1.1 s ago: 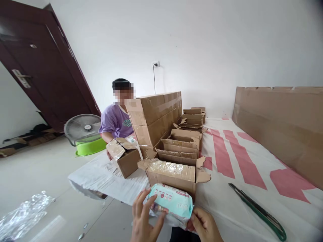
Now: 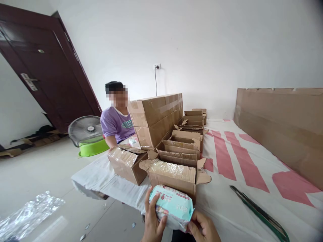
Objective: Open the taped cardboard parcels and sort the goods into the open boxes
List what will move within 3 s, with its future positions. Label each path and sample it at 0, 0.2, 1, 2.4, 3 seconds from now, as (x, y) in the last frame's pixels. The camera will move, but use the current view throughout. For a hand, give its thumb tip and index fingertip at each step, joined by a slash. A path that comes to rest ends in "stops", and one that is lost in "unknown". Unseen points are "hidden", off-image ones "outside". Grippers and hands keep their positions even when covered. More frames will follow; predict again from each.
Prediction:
left hand: (162, 211)/(159, 195) (162, 211)/(158, 195) (161, 211)/(159, 195) (161, 212)/(158, 195) (171, 224)/(158, 195)

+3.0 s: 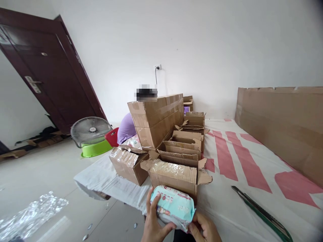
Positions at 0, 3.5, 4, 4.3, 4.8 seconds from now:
turquoise wet wipes pack: (173, 206) (178, 159) stops
small taped cardboard parcel: (129, 165) (129, 165) (129, 165) (129, 165) (142, 170)
left hand: (173, 224)/(160, 195) (174, 174)/(170, 162) (170, 199)/(170, 185) (138, 172)/(128, 162) (142, 180)/(136, 169)

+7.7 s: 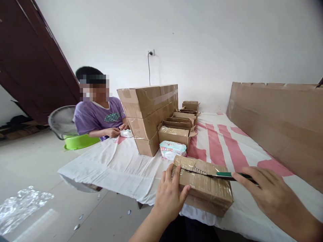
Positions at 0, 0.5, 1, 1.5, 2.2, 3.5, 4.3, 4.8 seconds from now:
small taped cardboard parcel: (203, 185) (203, 186) (201, 186) (201, 186) (196, 187) (196, 186) (198, 190) (203, 184)
green utility knife: (232, 177) (248, 187) (241, 196) (243, 196) (250, 202) stops
left hand: (186, 183)/(180, 166) (185, 184)/(177, 164) (172, 180)/(163, 164) (173, 175)/(172, 170) (173, 175)/(172, 172) (173, 175)/(170, 166) (194, 172)/(199, 176) (196, 185)/(201, 181)
right hand: (255, 182)/(234, 176) (252, 192)/(251, 183) (242, 198)/(242, 192) (243, 196)/(245, 190) (210, 172)/(203, 167) (209, 173)/(204, 178) (214, 177)/(207, 182) (282, 216)/(281, 216)

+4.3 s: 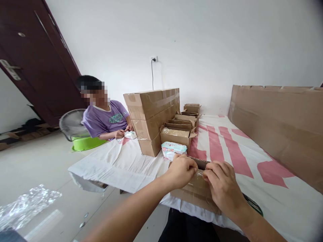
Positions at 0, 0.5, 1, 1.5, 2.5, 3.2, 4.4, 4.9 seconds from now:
small taped cardboard parcel: (196, 185) (199, 179) (193, 179) (196, 180) stops
left hand: (193, 169)/(197, 173) (193, 180)/(198, 177) (185, 209)/(190, 204) (169, 192)/(172, 193) (178, 185)/(179, 181) (178, 186)/(178, 179) (178, 186)/(176, 182) (178, 186)/(176, 183)
right hand: (210, 173)/(204, 177) (277, 212)/(276, 213) (285, 237)/outside (281, 235)/(283, 234) unknown

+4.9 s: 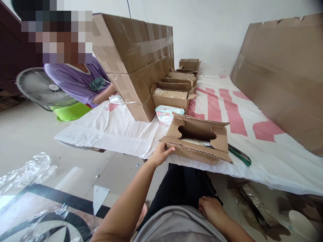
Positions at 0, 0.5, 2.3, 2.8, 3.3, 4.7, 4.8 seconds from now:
small taped cardboard parcel: (196, 141) (197, 140) (194, 142) (197, 141) (196, 138) (196, 150) (198, 149)
white packet with brown pattern: (196, 142) (196, 142) (196, 142) (196, 142) (196, 142) (195, 148) (195, 149)
left hand: (176, 147)/(174, 145) (176, 147)/(175, 142) (170, 144)/(173, 140) (172, 120)/(173, 120) (178, 144)/(182, 123) (175, 129)/(182, 129) (175, 128)/(183, 124)
right hand: (203, 207)/(200, 211) (197, 204)/(192, 205) unknown

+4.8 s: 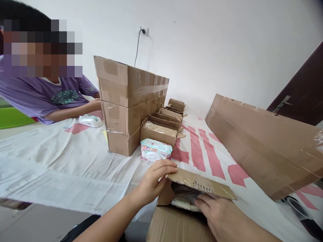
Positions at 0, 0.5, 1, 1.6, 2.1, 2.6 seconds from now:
small taped cardboard parcel: (192, 204) (195, 184) (194, 180) (191, 179) (170, 172) (171, 169)
white packet with brown pattern: (186, 200) (194, 182) (193, 177) (194, 166) (203, 168) (187, 172)
left hand: (169, 174)/(178, 170) (165, 178)/(173, 154) (170, 194)/(167, 152) (167, 196)/(162, 147) (148, 185)/(151, 144) (179, 187)/(178, 169)
right hand: (209, 216)/(194, 208) (208, 178)/(207, 184) (203, 180)/(198, 178) (203, 161)/(204, 166) (226, 160)/(221, 157) (210, 161)/(205, 157)

